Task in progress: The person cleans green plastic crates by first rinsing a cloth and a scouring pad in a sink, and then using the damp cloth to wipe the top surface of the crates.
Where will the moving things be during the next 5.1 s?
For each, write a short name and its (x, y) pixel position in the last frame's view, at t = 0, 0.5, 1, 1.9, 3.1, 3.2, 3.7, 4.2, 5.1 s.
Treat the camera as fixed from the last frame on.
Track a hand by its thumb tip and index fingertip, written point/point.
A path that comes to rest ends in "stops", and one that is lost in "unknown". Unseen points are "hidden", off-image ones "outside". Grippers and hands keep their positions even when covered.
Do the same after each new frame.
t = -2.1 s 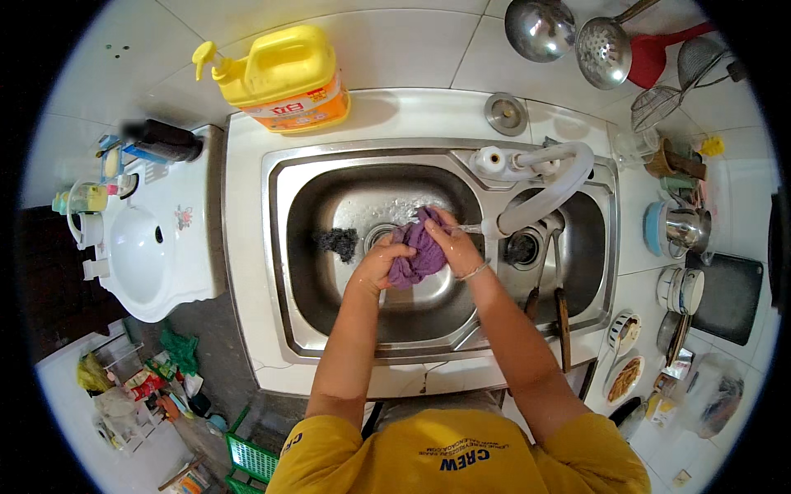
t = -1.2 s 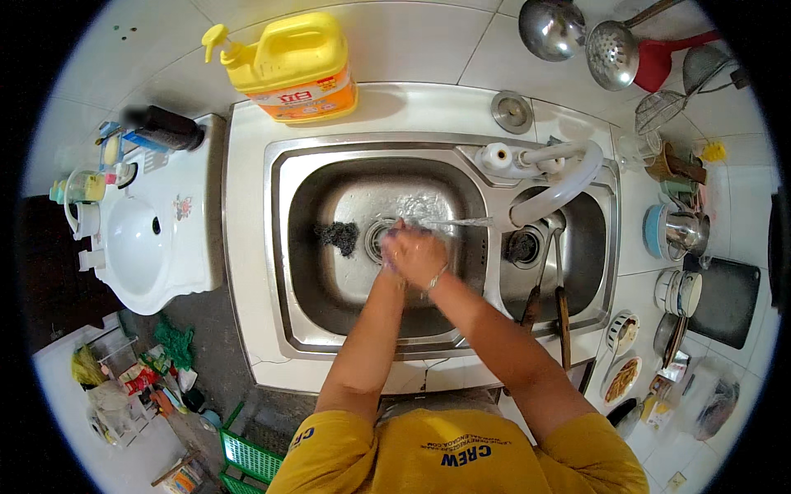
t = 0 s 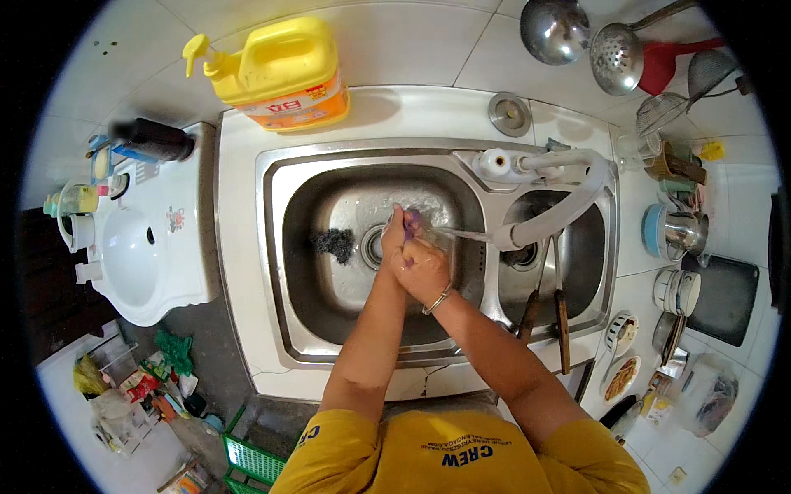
purple cloth: (412, 226) (402, 224) (438, 231) (444, 236) (411, 265) (392, 277) hidden hidden (379, 285)
left hand: (396, 209)/(411, 218) (374, 209)/(372, 203) (414, 213)/(440, 222) (440, 227)/(452, 219) (411, 284)/(400, 258) (409, 310)/(403, 290) (420, 339)/(410, 327) (396, 293)/(382, 271) (382, 295)/(366, 281)
right hand: (405, 243)/(416, 250) (423, 230)/(434, 210) (442, 233)/(451, 222) (480, 165)/(482, 141) (426, 280)/(405, 243) (437, 319)/(417, 307) (405, 306)/(371, 286) (395, 289)/(394, 271) (388, 290)/(384, 274)

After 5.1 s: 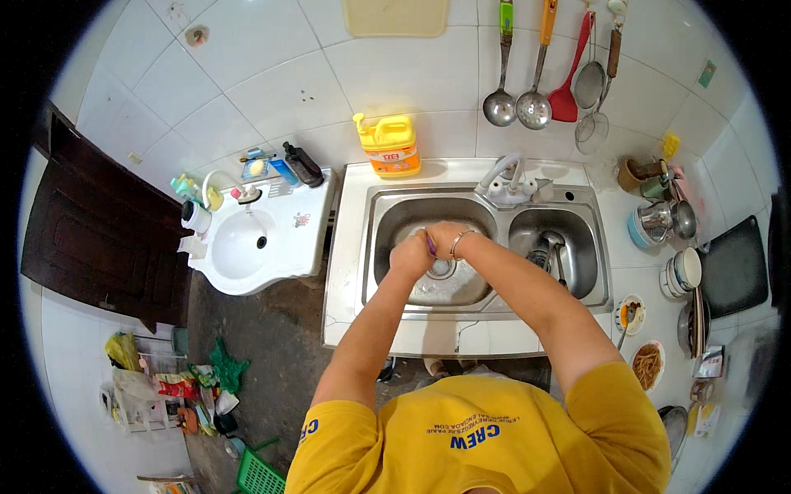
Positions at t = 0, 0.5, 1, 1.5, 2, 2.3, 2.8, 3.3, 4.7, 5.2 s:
purple cloth: (430, 245) (410, 282) (403, 284) (395, 285) (261, 451) outside outside outside outside outside
left hand: (431, 247)/(424, 241) (410, 273)/(409, 265) (406, 283)/(403, 272) (404, 304)/(381, 289) (259, 465)/(260, 458) outside outside outside outside outside
right hand: (435, 249)/(434, 242) (459, 259)/(450, 247) (464, 258)/(459, 248) (398, 276)/(397, 286) (250, 439)/(261, 439) (221, 482)/(217, 483) (222, 492)/(230, 493) outside outside outside

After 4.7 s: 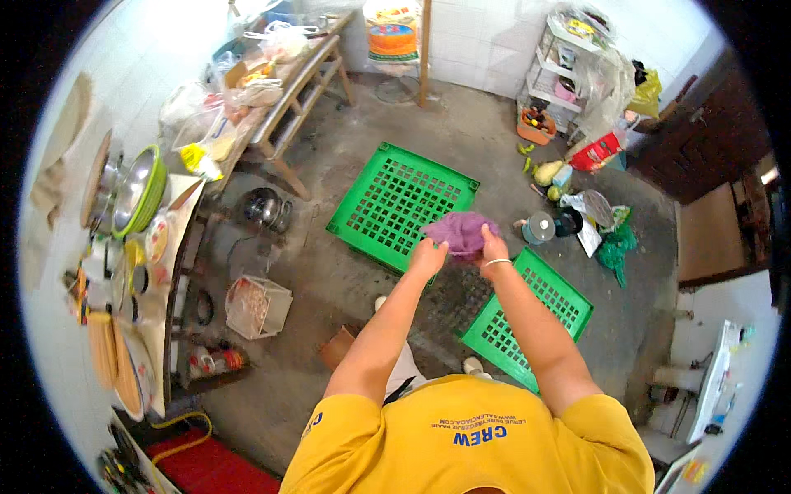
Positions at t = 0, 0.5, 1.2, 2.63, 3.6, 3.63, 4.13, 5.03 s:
purple cloth: (460, 233) (441, 224) (440, 232) (423, 238) (402, 152) (403, 151) (358, 213) (377, 144)
left hand: (448, 247)/(441, 236) (448, 251)/(451, 243) (409, 230)/(418, 243) (369, 202)/(369, 190) (353, 209)/(349, 197) (353, 209)/(349, 196) (350, 199)/(351, 194) (346, 208)/(348, 201)
right hand: (490, 222)/(480, 225) (438, 227)/(443, 224) (463, 237)/(449, 222) (426, 243)/(426, 246) (398, 156)/(401, 155) (395, 155)/(398, 154) (353, 227)/(353, 222) (378, 144)/(383, 144)

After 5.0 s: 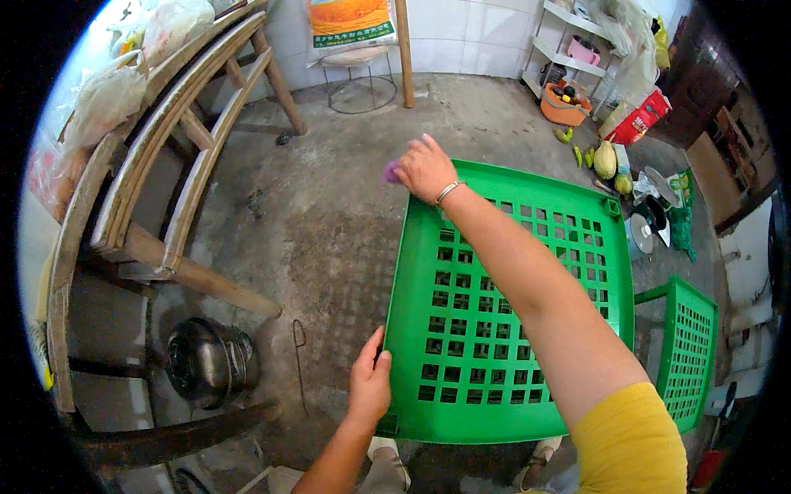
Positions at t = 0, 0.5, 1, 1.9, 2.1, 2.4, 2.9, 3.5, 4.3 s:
purple cloth: (395, 172) (423, 162) (581, 192) (616, 175) (604, 196) (605, 191) (621, 249) (636, 355) (474, 250)
left hand: (386, 353)/(381, 329) (386, 353)/(384, 329) (380, 347)/(378, 327) (370, 345)/(371, 330) (380, 341)/(379, 325) (367, 344)/(368, 331) (372, 323)/(373, 313) (381, 309)/(379, 303) (378, 327)/(379, 318)
right hand: (400, 169)/(409, 168) (421, 170)/(422, 155) (587, 203)/(590, 191) (615, 188)/(621, 187) (602, 205)/(606, 198) (603, 194)/(599, 194) (613, 263)/(614, 248) (623, 374)/(647, 346) (455, 275)/(458, 248)

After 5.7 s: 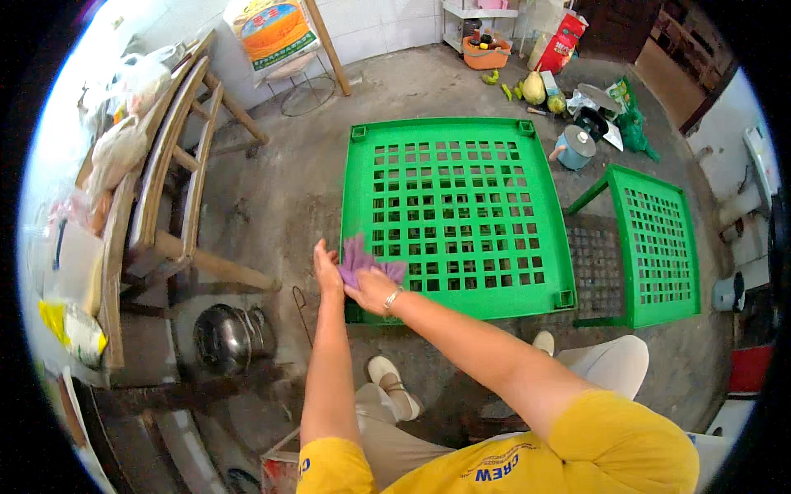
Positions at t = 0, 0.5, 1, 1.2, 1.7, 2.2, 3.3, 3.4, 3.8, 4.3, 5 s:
purple cloth: (366, 264) (511, 297) (539, 271) (550, 268) (541, 315) (542, 317) (471, 304) (464, 304) (361, 308) (340, 270) (381, 326)
left hand: (314, 249)/(322, 242) (323, 241)/(314, 235) (450, 296)/(436, 271) (467, 311)/(452, 282) (460, 310)/(450, 286) (445, 291)/(442, 277) (505, 324)/(514, 304) (491, 330)/(502, 310) (365, 321)/(358, 301) (352, 279)/(341, 277) (376, 324)/(367, 319)
right hand: (345, 288)/(355, 282) (516, 312)/(505, 306) (539, 288)/(549, 269) (551, 285)/(557, 269) (554, 311)/(539, 303) (538, 315)/(536, 308) (530, 288)/(535, 274) stops

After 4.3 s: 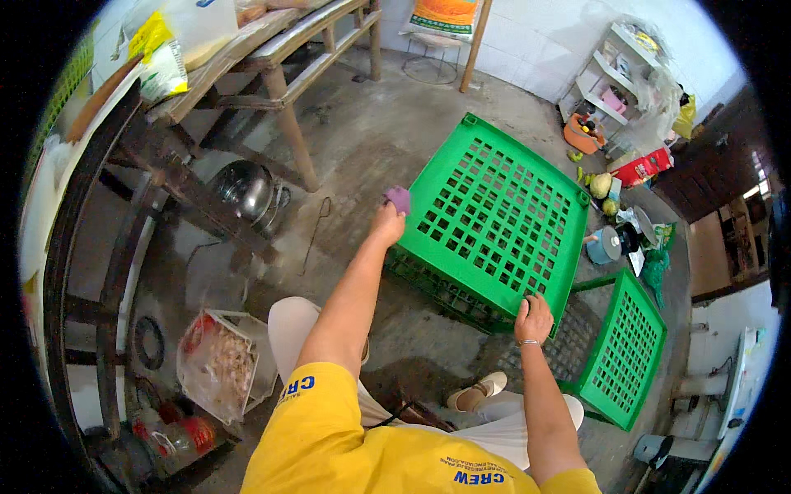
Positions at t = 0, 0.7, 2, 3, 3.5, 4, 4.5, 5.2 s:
purple cloth: (397, 200) (414, 252) (397, 203) (421, 202) (492, 272) (491, 274) (516, 252) (574, 298)
left hand: (402, 212)/(392, 207) (413, 246)/(406, 240) (399, 207)/(398, 210) (422, 228)/(425, 207) (498, 283)/(500, 268) (485, 238)/(476, 239) (406, 204)/(395, 199) (408, 199)/(400, 201)
right hand: (525, 302)/(531, 298) (525, 304)/(532, 300) (520, 309)/(532, 301) (518, 311)/(530, 304) (530, 299)/(534, 292) (499, 274)/(502, 264) (508, 252)/(512, 244) (577, 306)/(583, 298)

